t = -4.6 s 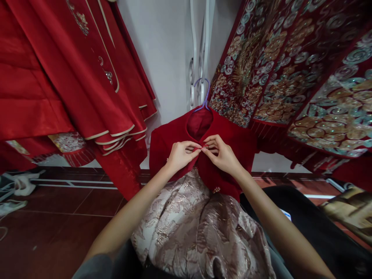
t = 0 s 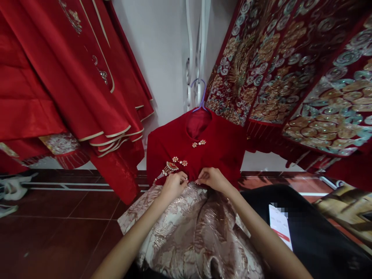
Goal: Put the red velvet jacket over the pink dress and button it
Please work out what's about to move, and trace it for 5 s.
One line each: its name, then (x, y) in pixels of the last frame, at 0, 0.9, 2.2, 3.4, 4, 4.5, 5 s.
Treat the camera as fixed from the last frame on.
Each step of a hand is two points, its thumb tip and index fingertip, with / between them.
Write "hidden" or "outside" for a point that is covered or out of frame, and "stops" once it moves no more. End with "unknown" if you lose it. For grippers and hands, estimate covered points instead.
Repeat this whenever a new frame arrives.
left hand: (186, 181)/(189, 180) (186, 183)/(184, 179) (188, 182)/(183, 180) (189, 182)/(183, 183) (183, 181)/(183, 181) (181, 165)/(180, 166) (178, 162)/(181, 161)
right hand: (197, 181)/(199, 180) (191, 178)/(189, 178) (195, 180)/(194, 178) (192, 183)/(193, 183) (190, 183)/(191, 183) (199, 190)/(200, 188) (205, 188)/(207, 186)

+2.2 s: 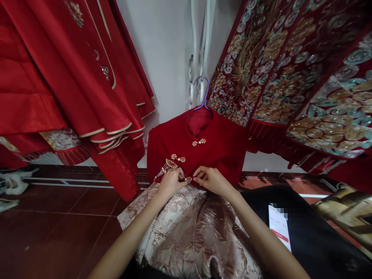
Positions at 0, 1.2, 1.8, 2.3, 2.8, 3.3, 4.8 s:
left hand: (188, 180)/(183, 179) (189, 180)/(183, 181) (183, 180)/(183, 180) (181, 163)/(181, 165) (178, 160)/(182, 160) (178, 160)/(179, 158) (200, 146)/(200, 145)
right hand: (195, 179)/(194, 177) (192, 182)/(193, 181) (190, 182)/(191, 182) (199, 189)/(200, 187) (206, 187)/(207, 185) (204, 189)/(205, 187) (202, 135)/(202, 124)

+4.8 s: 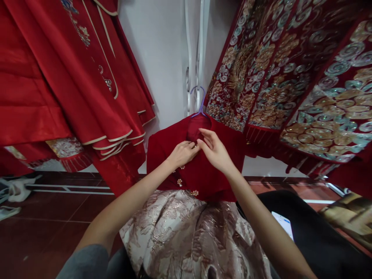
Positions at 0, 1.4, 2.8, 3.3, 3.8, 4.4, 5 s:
red velvet jacket: (196, 160) (206, 152) (168, 160) stops
pink brocade dress: (195, 236) (194, 217) (192, 223) (194, 223) (193, 224) (194, 223) (191, 218)
left hand: (198, 152)/(198, 151) (166, 133)/(162, 134) (181, 158)/(180, 159) (203, 162)/(200, 162) (199, 162)/(198, 165) (199, 157)/(201, 161) (146, 142)/(148, 143)
right hand: (199, 141)/(200, 130) (228, 143)/(237, 132) (229, 169)/(228, 171) (235, 156)/(231, 156) (260, 161)/(261, 163) (235, 133)/(232, 131) (231, 129)/(231, 130)

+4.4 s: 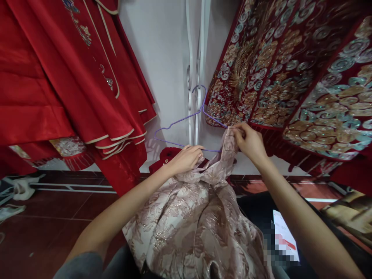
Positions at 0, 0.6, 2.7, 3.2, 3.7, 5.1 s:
red velvet jacket: (169, 158) (169, 158) (195, 154) (186, 143) (198, 141) (198, 150)
pink brocade dress: (195, 220) (192, 216) (195, 208) (196, 230) stops
left hand: (200, 155)/(202, 159) (148, 141)/(149, 142) (173, 121)/(172, 119) (172, 114)/(172, 111) (162, 115)/(162, 114) (192, 158)/(192, 154)
right hand: (237, 131)/(233, 130) (233, 127)/(232, 129) (238, 134)/(228, 144) unknown

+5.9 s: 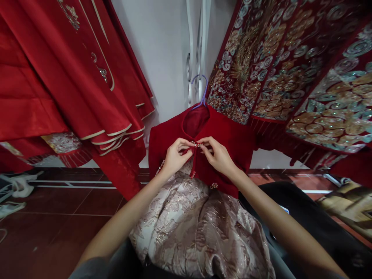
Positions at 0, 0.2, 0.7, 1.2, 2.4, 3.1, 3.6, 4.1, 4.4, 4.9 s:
left hand: (193, 152)/(191, 147) (197, 148)/(196, 143) (197, 149)/(198, 144) (198, 149)/(198, 146) (184, 167)/(184, 159) (187, 173)/(188, 172) (199, 190)/(203, 183) (177, 165)/(173, 162) (175, 161)/(175, 159) (179, 161)/(177, 157)
right hand: (202, 147)/(198, 144) (202, 146)/(199, 143) (200, 147)/(201, 143) (201, 147)/(203, 143) (201, 169)/(200, 153) (229, 155)/(233, 149) (192, 170)/(194, 164) (188, 173)/(192, 161) (187, 167)/(189, 163) (181, 158)/(179, 155)

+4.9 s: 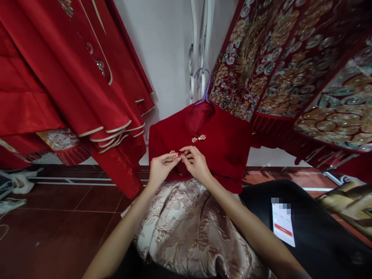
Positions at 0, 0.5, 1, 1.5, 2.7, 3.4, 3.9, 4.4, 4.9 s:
left hand: (181, 159)/(179, 155) (180, 159)/(179, 156) (179, 159)/(179, 155) (176, 157)/(178, 154) (177, 177)/(178, 174) (185, 178)/(184, 175) (186, 176)/(185, 175) stops
right hand: (183, 156)/(180, 153) (183, 156)/(180, 154) (183, 156)/(180, 153) (182, 156)/(179, 152) (206, 173)/(202, 172) (198, 184)/(195, 181) (191, 172)/(190, 170) stops

